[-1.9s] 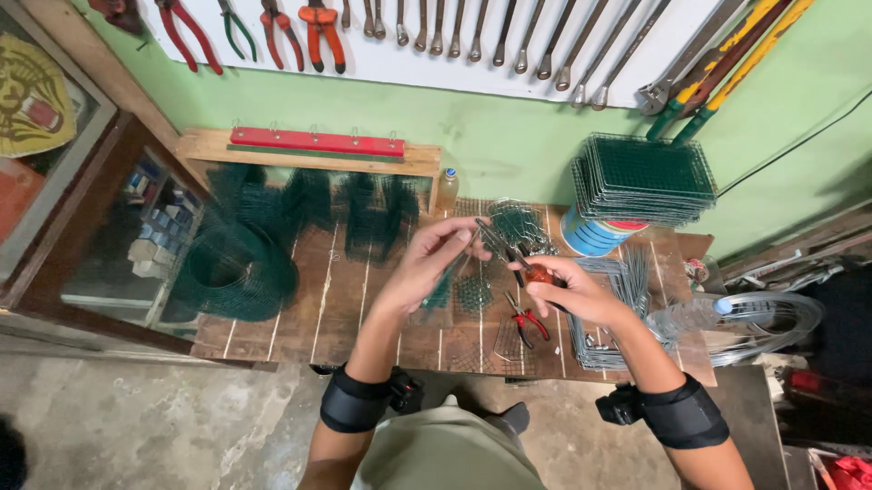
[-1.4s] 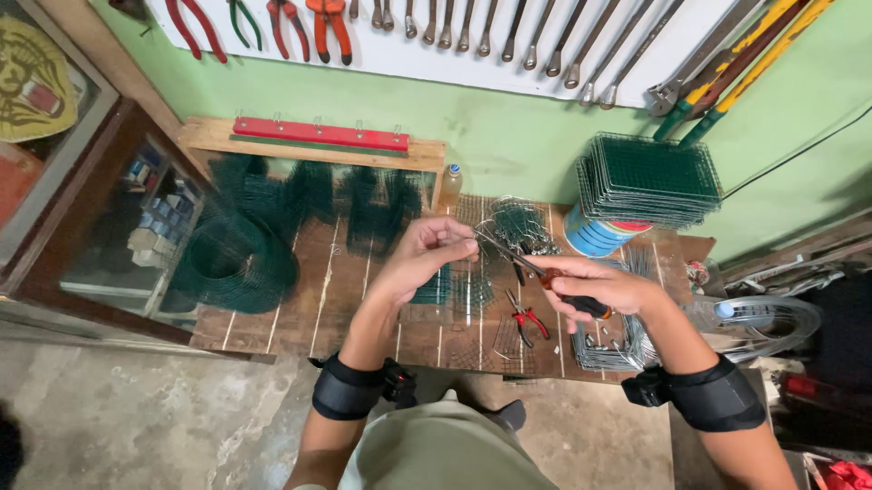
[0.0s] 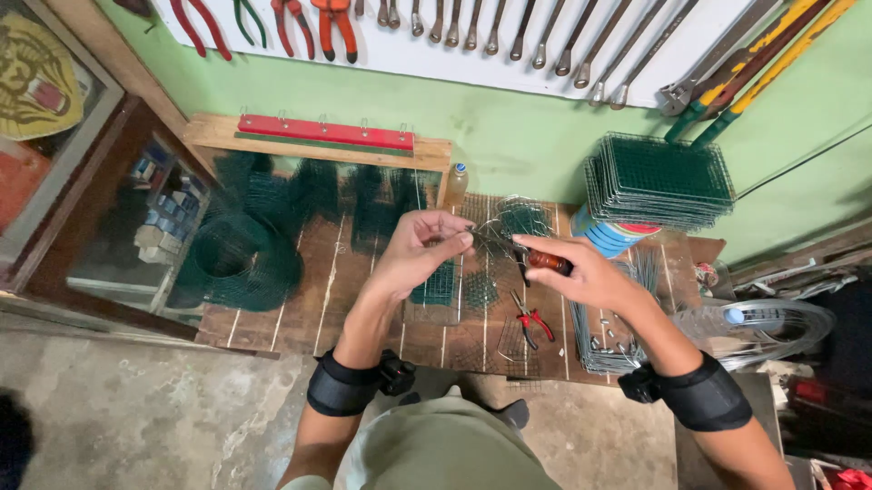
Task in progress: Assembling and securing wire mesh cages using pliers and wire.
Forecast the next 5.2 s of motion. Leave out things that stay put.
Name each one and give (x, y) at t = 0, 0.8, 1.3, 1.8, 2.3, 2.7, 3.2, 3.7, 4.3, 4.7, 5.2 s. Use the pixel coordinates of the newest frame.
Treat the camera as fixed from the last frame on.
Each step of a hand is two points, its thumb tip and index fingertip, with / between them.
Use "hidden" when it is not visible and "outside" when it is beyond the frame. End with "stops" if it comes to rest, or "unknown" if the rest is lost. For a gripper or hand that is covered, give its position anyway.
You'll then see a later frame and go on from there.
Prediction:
orange and black screwdriver-like tool: (531, 257) (547, 277) (545, 271) (546, 257) (544, 243) (541, 225) (549, 241) (511, 248) (486, 243) (493, 245) (512, 246)
bent silver wire: (444, 250) (433, 256) (440, 259) (442, 258) (440, 251) (443, 242) (438, 250) (426, 262) (410, 256) (415, 262) (421, 267)
left hand: (468, 241)/(472, 228) (473, 251)/(474, 243) (482, 264)/(484, 257) (486, 268)/(490, 257) (488, 261)/(492, 239) (495, 246)/(499, 226) (490, 247)/(491, 211) (479, 260)/(487, 223) (437, 253)/(417, 233) (448, 272)/(433, 218) (456, 277)/(440, 224)
right hand: (533, 267)/(515, 232) (550, 287)/(519, 258) (557, 287)/(533, 263) (547, 262)/(531, 250) (540, 246)/(523, 244) (529, 220)/(529, 229) (522, 246)/(525, 227) (491, 247)/(510, 239) (487, 241)/(506, 235) (490, 240)/(503, 237) (495, 246)/(518, 236)

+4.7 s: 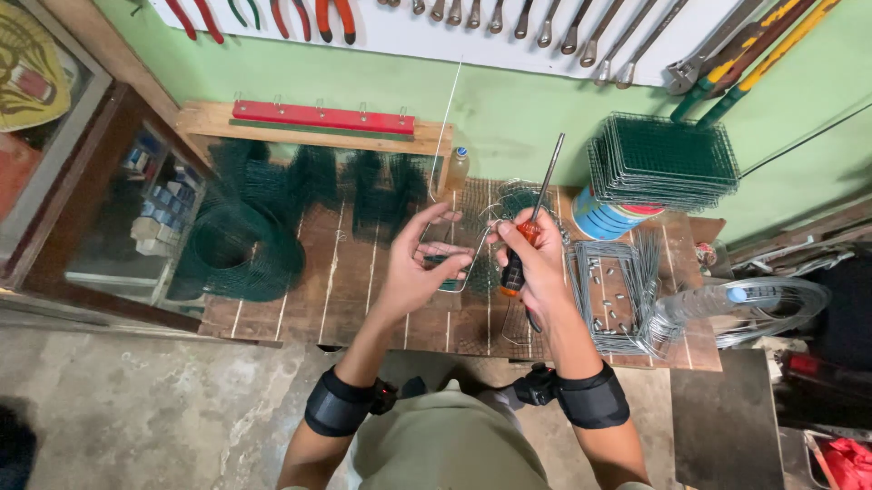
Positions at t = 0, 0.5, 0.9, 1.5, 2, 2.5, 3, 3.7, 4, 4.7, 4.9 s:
orange and black screwdriver-like tool: (529, 231) (548, 231) (545, 233) (503, 289) (514, 277) stops
bent silver wire: (429, 250) (436, 255) (441, 253) (444, 237) (449, 234) (464, 241) (483, 243) (492, 240) (490, 241) (484, 245) (484, 245)
red and black needle-nose pliers: (531, 316) (531, 316) (531, 316) (531, 316) (576, 292) (636, 235) outside outside outside outside outside
left hand: (464, 259)/(447, 205) (472, 265)/(454, 211) (477, 265)/(458, 212) (488, 256)/(451, 187) (493, 255)/(453, 190) (503, 260)/(473, 198) (523, 263)/(509, 213) (534, 262)/(518, 203) (533, 262)/(517, 201) (524, 258)/(503, 202) (526, 263)/(504, 206)
right hand: (505, 226)/(518, 223) (510, 232)/(533, 221) (519, 232)/(531, 230) (503, 296)/(504, 279) (527, 311)/(539, 293) (544, 266)/(545, 256) (543, 246)/(538, 243) (565, 245)/(572, 246) (561, 244)/(571, 247) (555, 248)/(545, 241) (569, 233)/(561, 241)

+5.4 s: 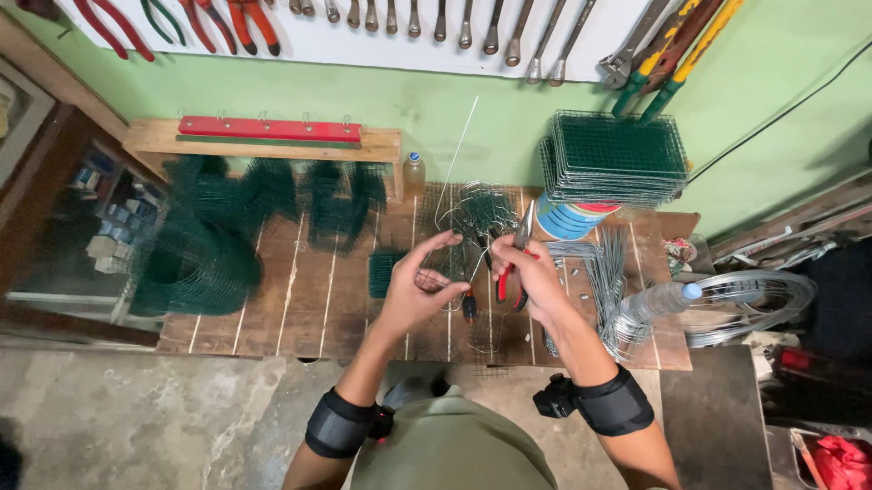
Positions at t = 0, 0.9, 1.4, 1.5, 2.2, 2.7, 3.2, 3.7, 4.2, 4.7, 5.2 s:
orange and black screwdriver-like tool: (467, 293) (467, 293) (467, 293) (467, 293) (481, 288) (486, 247) (475, 243) (475, 240) (474, 241) (468, 248) (437, 248)
bent silver wire: (424, 268) (406, 262) (373, 249) (373, 248) (377, 252) (397, 252) (402, 258) (406, 258) (410, 261) (408, 266) (389, 268)
red and black needle-nose pliers: (514, 265) (499, 290) (498, 307) (500, 303) (505, 315) stops
left hand: (465, 288)/(450, 229) (439, 272)/(412, 218) (382, 245)/(369, 224) (380, 246)/(355, 218) (387, 252)/(364, 223) (408, 255)/(387, 222) (416, 258)/(397, 216) (418, 258)/(400, 218) (422, 262)/(405, 221) (419, 268)/(405, 227) (406, 265)/(387, 222)
right hand: (498, 247)/(496, 247) (496, 276)/(499, 278) (495, 324)/(505, 295) (493, 321)/(503, 291) (479, 309)/(489, 295) (509, 272)/(517, 249) (501, 268)/(510, 245) (501, 266)/(510, 244) (502, 268)/(510, 245) (499, 272)/(507, 250) (478, 274)/(487, 249)

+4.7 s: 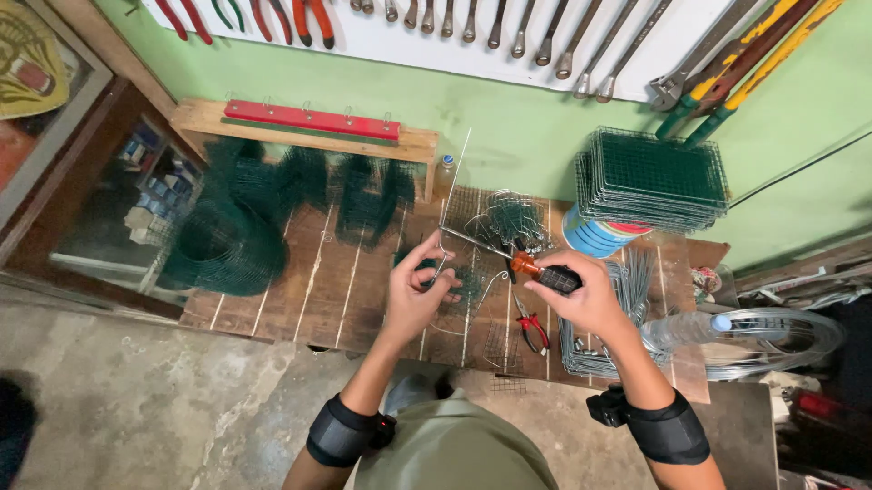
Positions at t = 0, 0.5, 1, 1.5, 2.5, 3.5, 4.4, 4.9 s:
orange and black screwdriver-like tool: (519, 263) (503, 261) (480, 269) (477, 266) (457, 275) (439, 276) (448, 276) (448, 277)
bent silver wire: (437, 271) (419, 271) (395, 271) (390, 267) (366, 269) (359, 264) (347, 259) (352, 262)
left hand: (449, 274)/(438, 232) (437, 270)/(422, 226) (415, 272)/(402, 225) (408, 269)/(401, 225) (384, 256)/(385, 238) (377, 244)/(378, 231) (366, 242)/(368, 230) (370, 245)/(373, 232)
right hand: (530, 287)/(540, 266) (509, 287)/(520, 263) (484, 296)/(489, 266) (477, 292)/(476, 254) (463, 296)/(451, 262) (440, 297)/(431, 260) (451, 295)/(447, 256) (451, 296)/(445, 259)

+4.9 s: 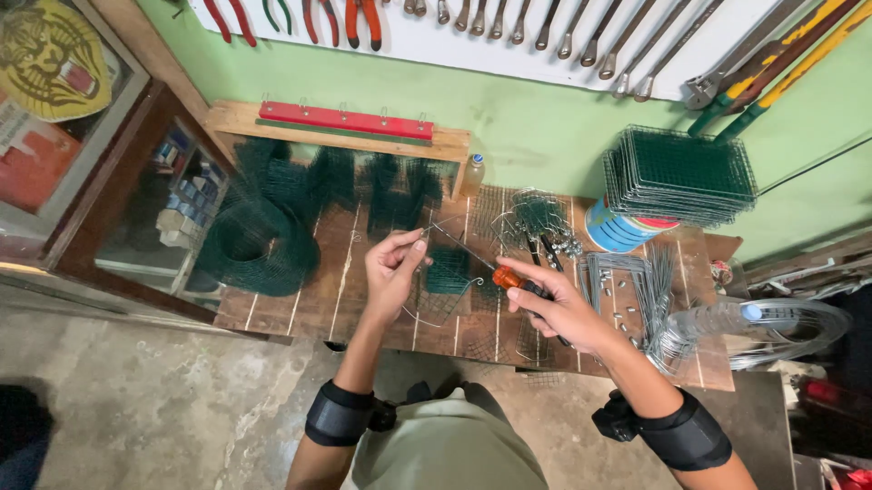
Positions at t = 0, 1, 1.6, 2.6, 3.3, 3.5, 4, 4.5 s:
orange and black screwdriver-like tool: (503, 276) (507, 280) (500, 284) (500, 286) (503, 288) (500, 293) stops
right hand: (512, 294)/(501, 259) (515, 298)/(504, 262) (510, 303)/(497, 266) (510, 307)/(498, 268) (513, 306)/(499, 269) (510, 308)/(490, 275) stops

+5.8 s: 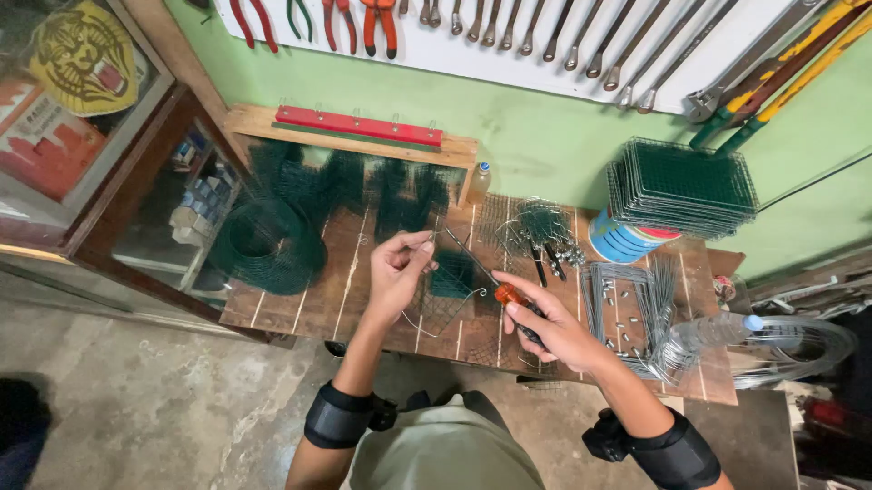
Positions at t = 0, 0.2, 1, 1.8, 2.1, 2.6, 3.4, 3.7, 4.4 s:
orange and black screwdriver-like tool: (504, 293) (504, 293) (503, 293) (548, 281) (535, 261) (509, 257) (533, 261) (531, 265) (514, 249)
bent silver wire: (407, 264) (409, 267) (415, 274) (410, 263) (431, 276) (439, 289) (439, 276) (439, 275) (440, 264)
left hand: (428, 247)/(432, 237) (431, 250)/(434, 240) (440, 258)/(443, 250) (429, 247)/(435, 244) (453, 267)/(463, 264) (455, 275)/(467, 261) (454, 284)/(462, 279) (448, 289)/(453, 279) (462, 269)/(450, 227)
right hand: (511, 309)/(496, 275) (512, 308)/(496, 276) (513, 323)/(497, 281) (556, 306)/(546, 256) (509, 288)/(518, 280) (483, 284)/(495, 271) (497, 286)/(514, 270) (493, 291)/(512, 278) (482, 259)/(495, 251)

